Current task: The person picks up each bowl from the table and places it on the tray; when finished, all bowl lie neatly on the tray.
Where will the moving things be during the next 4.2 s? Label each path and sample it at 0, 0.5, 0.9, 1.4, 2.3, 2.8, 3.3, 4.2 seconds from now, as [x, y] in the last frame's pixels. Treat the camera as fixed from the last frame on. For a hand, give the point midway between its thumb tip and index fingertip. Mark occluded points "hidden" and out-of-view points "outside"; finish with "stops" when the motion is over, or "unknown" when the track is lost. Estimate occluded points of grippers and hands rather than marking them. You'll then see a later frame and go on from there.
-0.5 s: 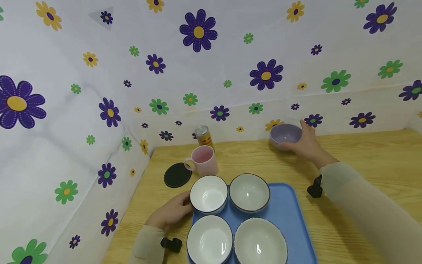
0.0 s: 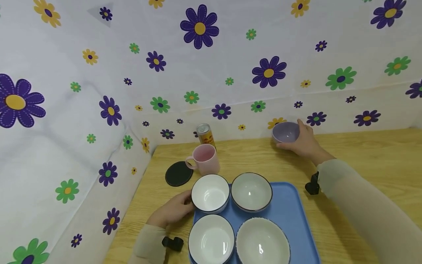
purple bowl: [286, 134] [287, 135] [291, 142] [296, 150] [302, 181] [300, 201] [297, 210] [292, 213]
right hand: [287, 131] [287, 132] [291, 138] [297, 144] [301, 177] [299, 199] [295, 206] [290, 208]

